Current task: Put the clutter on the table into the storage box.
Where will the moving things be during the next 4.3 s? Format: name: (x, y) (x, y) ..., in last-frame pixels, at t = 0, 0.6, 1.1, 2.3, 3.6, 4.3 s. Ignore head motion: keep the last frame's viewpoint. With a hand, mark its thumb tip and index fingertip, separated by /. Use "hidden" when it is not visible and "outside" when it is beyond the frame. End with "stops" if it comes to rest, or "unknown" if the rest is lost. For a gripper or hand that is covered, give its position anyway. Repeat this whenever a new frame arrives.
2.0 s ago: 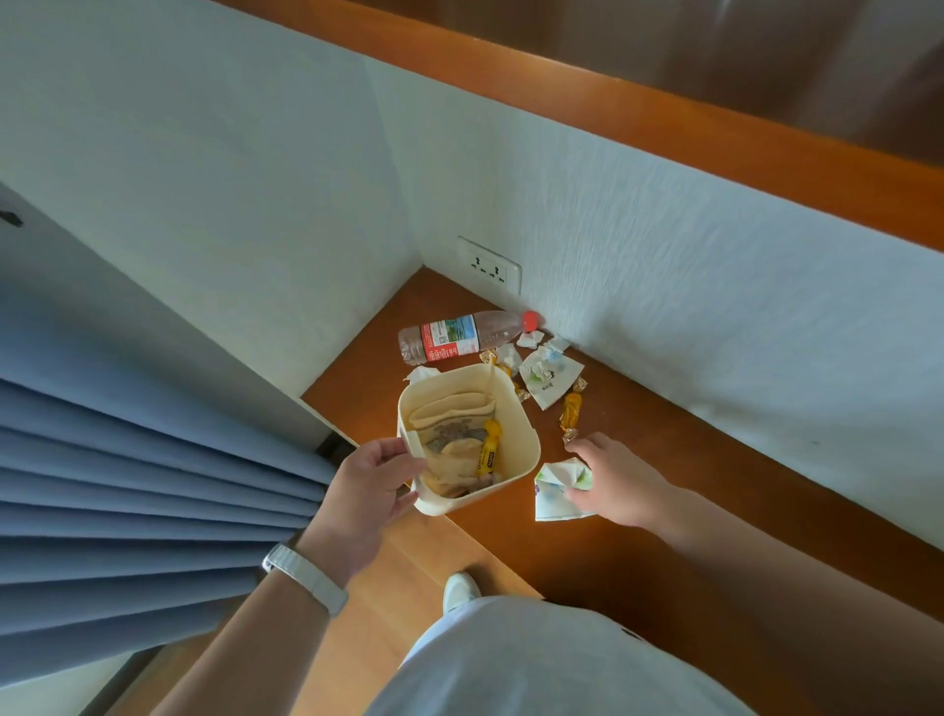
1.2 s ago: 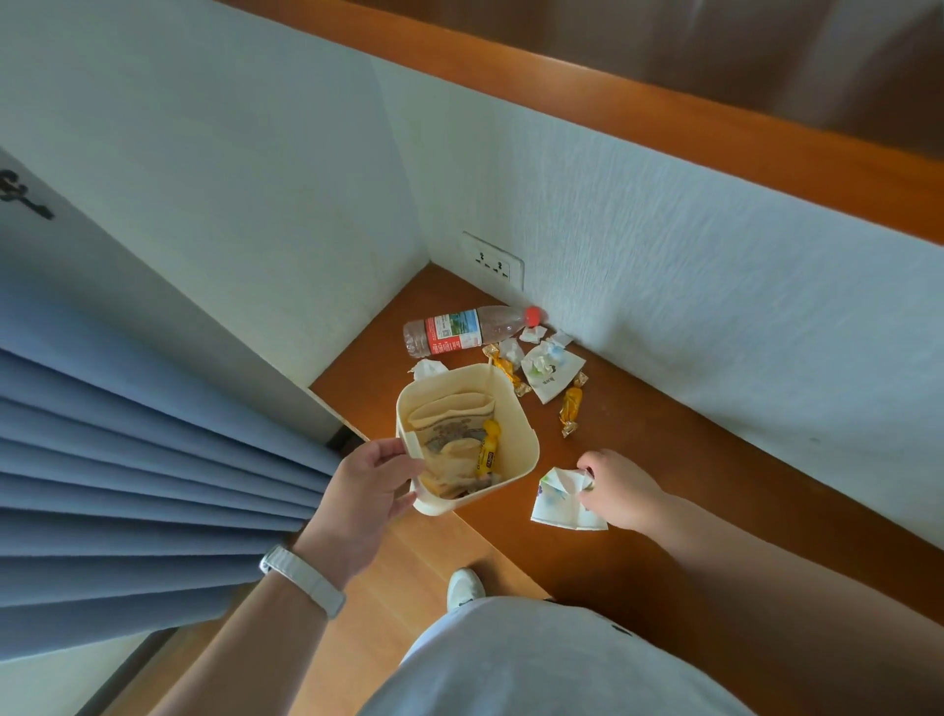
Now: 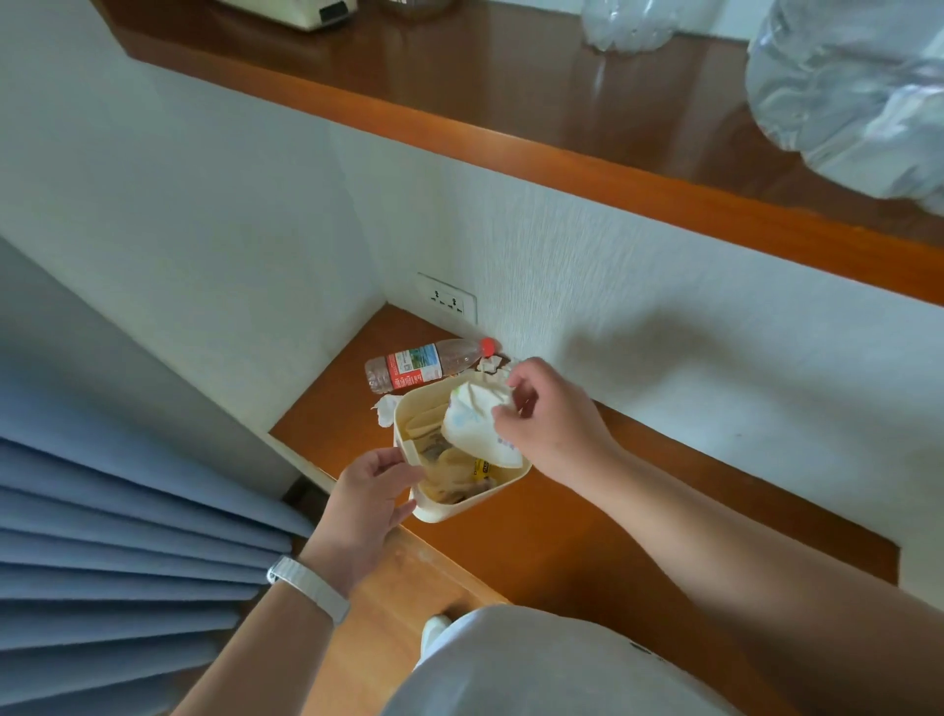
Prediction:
cream plastic storage box: (454, 449) (470, 436) (452, 437) (415, 436) (376, 419) (387, 403)
white and yellow packet: (479, 425) (445, 475) (430, 456) (386, 459) (358, 437) (356, 423)
gold wrapped candy: (529, 411) (529, 411) hidden (538, 454) (378, 387) (375, 422)
left hand: (422, 461)/(422, 457) (436, 467)/(433, 457) (421, 458)/(419, 451) (375, 461)/(378, 456) (348, 433)/(351, 425) (346, 419)/(351, 414)
right hand: (497, 409)/(505, 392) (427, 441)/(430, 434) (474, 414)/(465, 399) (552, 453)/(541, 439) (384, 401)/(401, 401) (449, 370)/(449, 368)

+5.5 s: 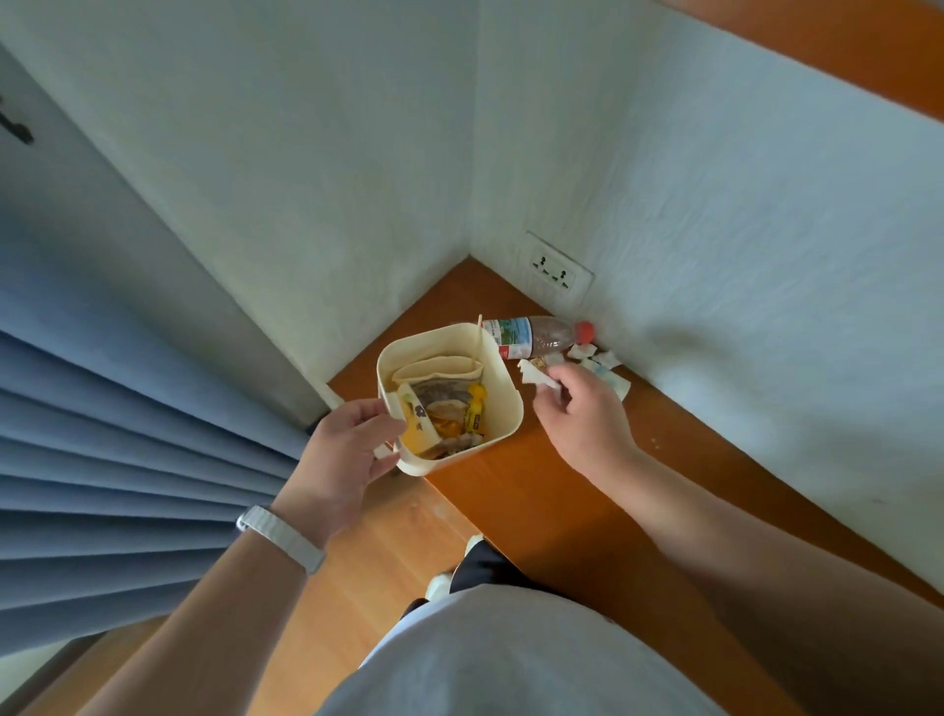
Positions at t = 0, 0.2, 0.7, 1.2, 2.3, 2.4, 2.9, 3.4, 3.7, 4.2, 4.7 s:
cream plastic storage box: (448, 397) (447, 401) (437, 407) (476, 396) (509, 401) (506, 402) (481, 420) (450, 433) (437, 432) (454, 431) (463, 420)
white and yellow packet: (415, 421) (415, 422) (412, 429) (440, 417) (471, 421) (467, 422) (439, 440) (420, 452) (404, 453) (417, 444) (420, 439)
white packet with green print: (611, 382) (611, 382) (611, 382) (590, 381) (612, 401) (614, 395) (586, 363) (463, 442) (445, 454) (458, 443) (468, 435)
folded white tissue: (538, 375) (496, 369) (448, 433) (478, 417) (514, 423) (511, 425) (483, 447) hidden hidden hidden hidden
tiny white paper wad: hidden hidden hidden hidden (598, 422) (578, 436) (578, 436) hidden hidden hidden hidden
left hand: (402, 421)/(407, 412) (403, 424)/(406, 416) (399, 431)/(401, 420) (429, 417)/(429, 408) (460, 422)/(460, 414) (456, 425)/(457, 415) (428, 441)/(428, 430) (412, 454)/(413, 442) (398, 456)/(397, 443) (414, 454)/(412, 437) (411, 445)/(416, 430)
right hand: (539, 388)/(538, 382) (507, 377)/(506, 377) (455, 403)/(454, 375) (583, 398)/(590, 376) (630, 402)/(624, 386) (631, 397)/(628, 384) (608, 370)/(612, 361) (474, 432)/(473, 411) (470, 428)/(466, 415) (482, 432)/(478, 433) (565, 424)/(566, 410)

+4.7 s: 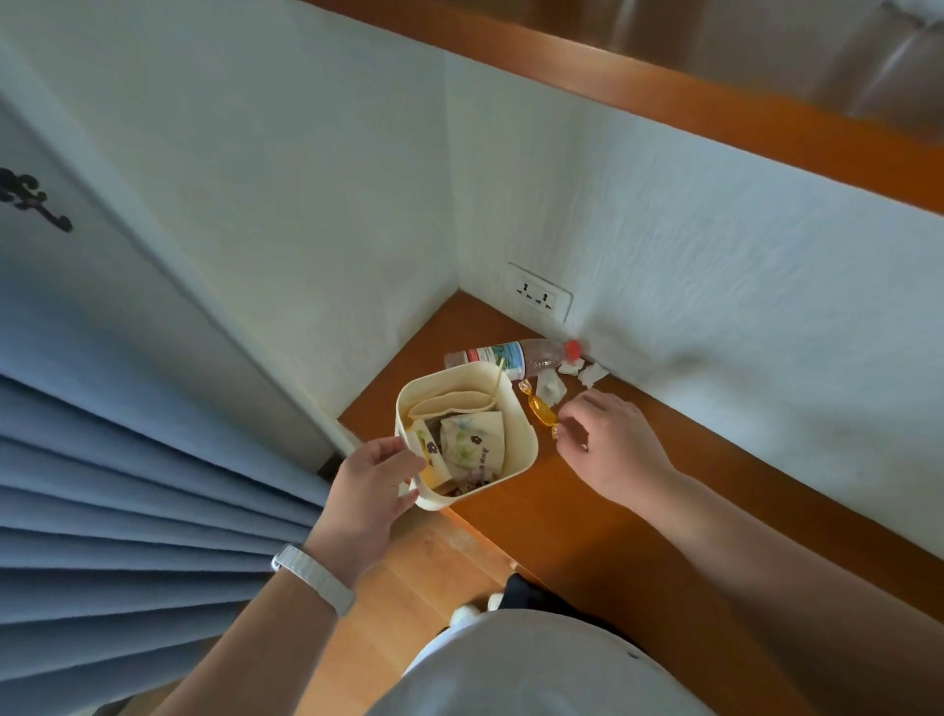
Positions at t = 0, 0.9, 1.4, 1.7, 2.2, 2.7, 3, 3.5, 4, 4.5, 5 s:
cream plastic storage box: (466, 434) (477, 447) (470, 442) (452, 428) (427, 403) (415, 398) (419, 392) (420, 402) (411, 402) (391, 412) (372, 421)
white and yellow packet: (429, 455) (448, 474) (449, 467) (433, 449) (395, 425) (382, 421) (385, 414) (384, 425) (390, 428) (364, 437) (342, 451)
gold wrapped candy: (541, 409) (541, 409) (541, 409) (541, 409) (541, 409) (532, 402) (535, 410) (462, 355) (405, 409) (392, 429) (371, 439)
white packet with green print: (472, 446) (507, 449) (500, 449) (471, 429) (432, 404) (419, 396) (423, 392) (425, 405) (413, 406) (402, 407) (379, 415)
tiny white paper wad: hidden (567, 464) (487, 424) hidden hidden hidden hidden hidden hidden hidden hidden
left hand: (421, 460)/(424, 448) (442, 478)/(442, 469) (446, 473)/(445, 463) (427, 454)/(429, 447) (385, 431)/(390, 424) (376, 424)/(378, 418) (375, 419)/(379, 414) (376, 428)/(381, 420) (378, 438)/(382, 427) (355, 440)/(360, 434) (334, 456)/(340, 451)
right hand: (559, 429)/(559, 417) (581, 464)/(574, 454) (507, 426)/(506, 417) (467, 425)/(460, 405) (530, 412)/(532, 386) (539, 423)/(535, 401) (538, 424)/(537, 403) (481, 374)/(469, 352) (403, 412)/(404, 410) (435, 391)/(433, 381) (470, 425)/(460, 397)

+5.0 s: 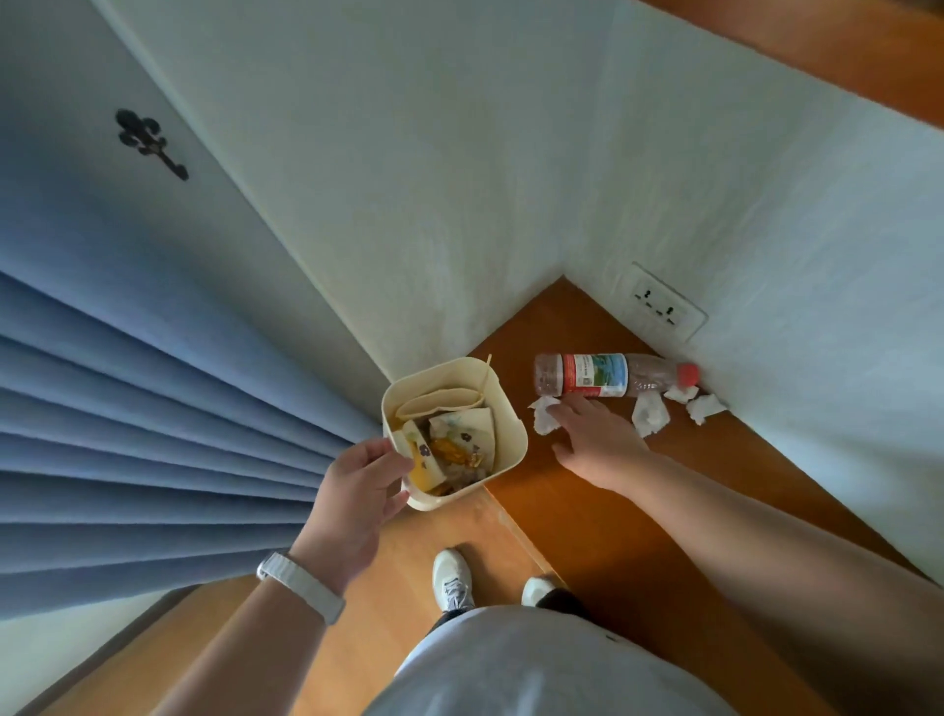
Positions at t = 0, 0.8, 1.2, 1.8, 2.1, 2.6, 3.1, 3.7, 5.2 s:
cream plastic storage box: (453, 431) (454, 418) (462, 410) (483, 418) (503, 420) (527, 428) (549, 425) (571, 426) (560, 426)
white and yellow packet: (419, 458) (419, 442) (429, 431) (444, 427) (463, 432) (485, 443) (509, 441) (529, 437) (522, 438)
gold wrapped candy: (450, 452) (443, 439) (439, 438) (442, 455) (482, 453) (529, 458) (562, 458) (596, 475) (593, 459)
white packet with green print: (465, 437) (465, 424) (475, 416) hidden hidden hidden hidden hidden hidden
white tissue piece: (544, 415) (554, 408) (500, 396) (493, 423) (512, 426) (533, 435) (554, 429) (578, 432) (567, 428)
white tissue piece: (649, 413) (649, 413) (649, 413) (649, 413) (649, 413) (648, 412) (649, 443) (638, 413) (649, 456)
left hand: (410, 463)/(416, 456) (407, 448)/(412, 439) (420, 434)/(428, 423) (437, 425)/(443, 417) (457, 426)/(461, 416) (473, 439)/(479, 432) (499, 437)/(502, 429) (521, 430)/(524, 425) (512, 432)/(514, 426)
right hand: (553, 442)/(547, 406) (553, 415)/(552, 413) (503, 402)/(498, 397) (521, 436)/(531, 404) (611, 451)/(627, 416) (643, 456)/(646, 413) (658, 465)/(651, 449) (639, 425)/(641, 417) (663, 473)/(653, 458)

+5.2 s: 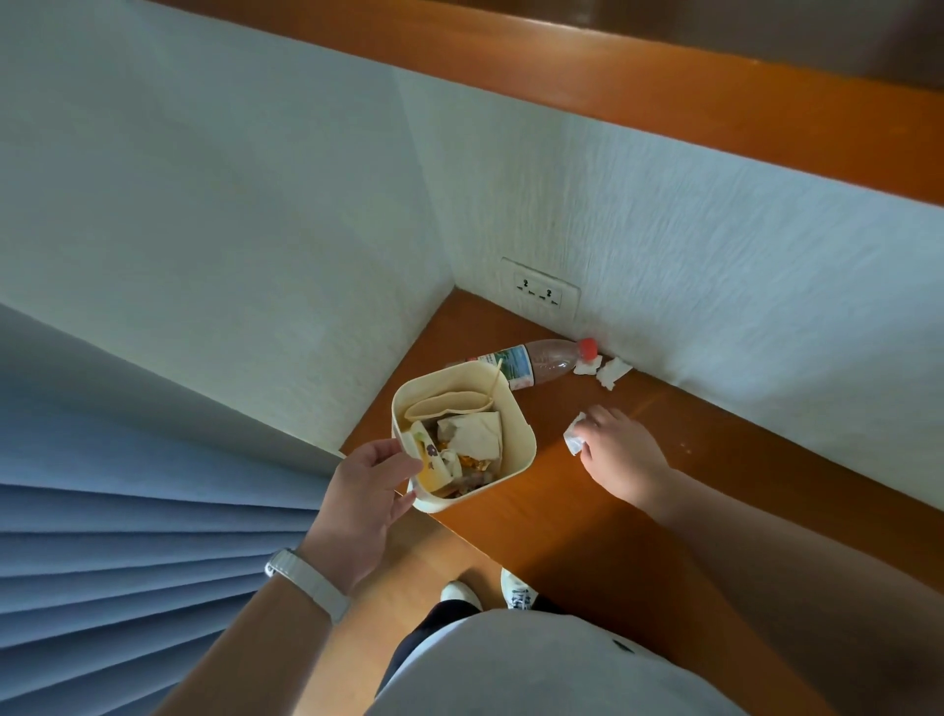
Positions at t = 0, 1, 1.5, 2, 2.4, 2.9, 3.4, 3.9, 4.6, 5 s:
cream plastic storage box: (463, 435) (468, 425) (468, 422) (468, 406) (459, 408) (467, 412) (467, 415) (474, 418) (462, 405) (462, 404)
white and yellow packet: (429, 459) (442, 449) (431, 443) (428, 428) (420, 431) (428, 432) (435, 439) (438, 442) (427, 431) (426, 429)
white tissue piece: (575, 434) (481, 432) (469, 420) (469, 400) (460, 402) (467, 408) (474, 415) (478, 414) (468, 400) (466, 400)
torn white paper scrap: (614, 372) (614, 372) (611, 382) (608, 391) (606, 399) (572, 407) (522, 418) (513, 448) (502, 436) (501, 436)
small white paper scrap: (587, 365) (587, 365) (587, 365) (587, 365) (587, 365) (587, 365) (587, 365) (587, 365) (589, 365) (588, 398)
left hand: (416, 457)/(420, 450) (434, 447)/(435, 436) (418, 442)/(421, 433) (414, 433)/(419, 419) (404, 436)/(411, 423) (413, 437)/(416, 421) (424, 434)/(425, 425) (424, 438)/(427, 430) (407, 431)/(416, 424) (409, 429)/(417, 420)
right hand: (590, 447)/(578, 435) (493, 421)/(487, 419) (549, 390)/(547, 375) (601, 401)/(604, 371) (611, 401)/(609, 394) (566, 385)/(566, 373) (512, 425)/(507, 421) (565, 380)/(563, 372) (576, 395)/(579, 365) (595, 400)/(590, 393)

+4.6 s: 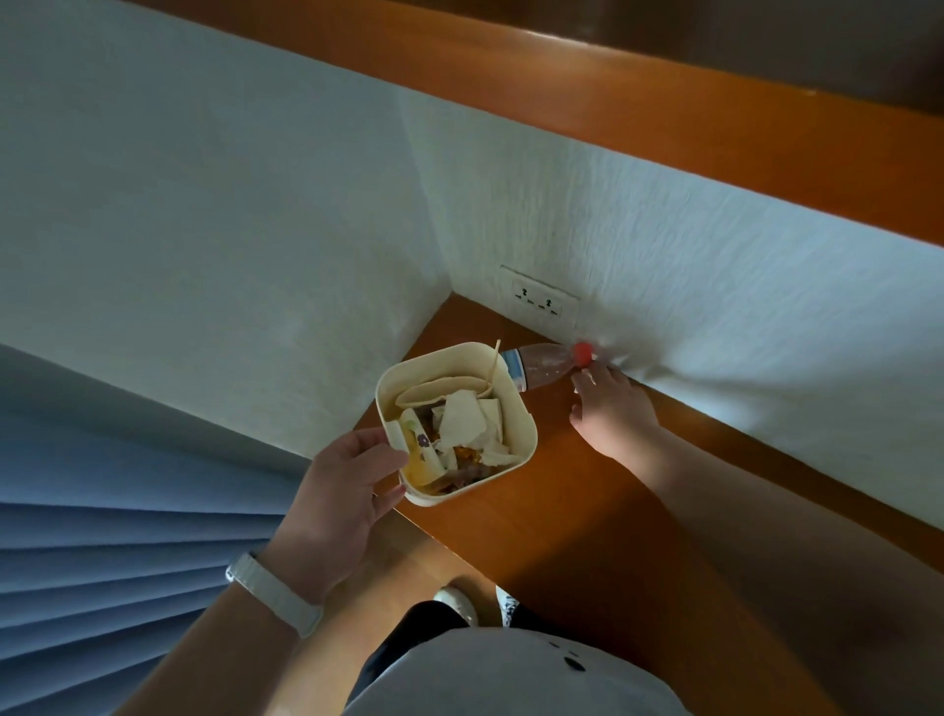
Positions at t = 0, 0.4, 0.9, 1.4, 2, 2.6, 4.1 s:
cream plastic storage box: (456, 422) (456, 422) (457, 429) (435, 437) (389, 434) (377, 455) (353, 466)
white and yellow packet: (419, 449) (418, 448) (416, 454) (400, 464) (355, 465) (346, 489) hidden
white tissue piece: (462, 419) (461, 419) (463, 425) (433, 427) (398, 430) (384, 450) hidden
torn white paper scrap: (497, 455) (495, 457) (489, 476) (458, 471) (421, 464) (412, 474) hidden
small white paper scrap: (588, 376) (587, 411) (521, 383) (425, 425) (369, 430) (355, 451) hidden
plastic bottle with red cap: (524, 368) (524, 368) (524, 368) (524, 368) (524, 368) (506, 381) (363, 477)
left hand: (399, 450)/(408, 442) (400, 448)/(409, 437) (401, 454)/(403, 438) (392, 469)/(398, 449) (334, 470)/(346, 459) (328, 494)/(335, 485) (320, 496)/(325, 493)
right hand: (575, 407)/(578, 376) (595, 413)/(589, 405) (509, 395)/(503, 372) (426, 429)/(421, 420) (517, 391)/(514, 353) (520, 403)/(510, 357) (388, 495)/(391, 416)

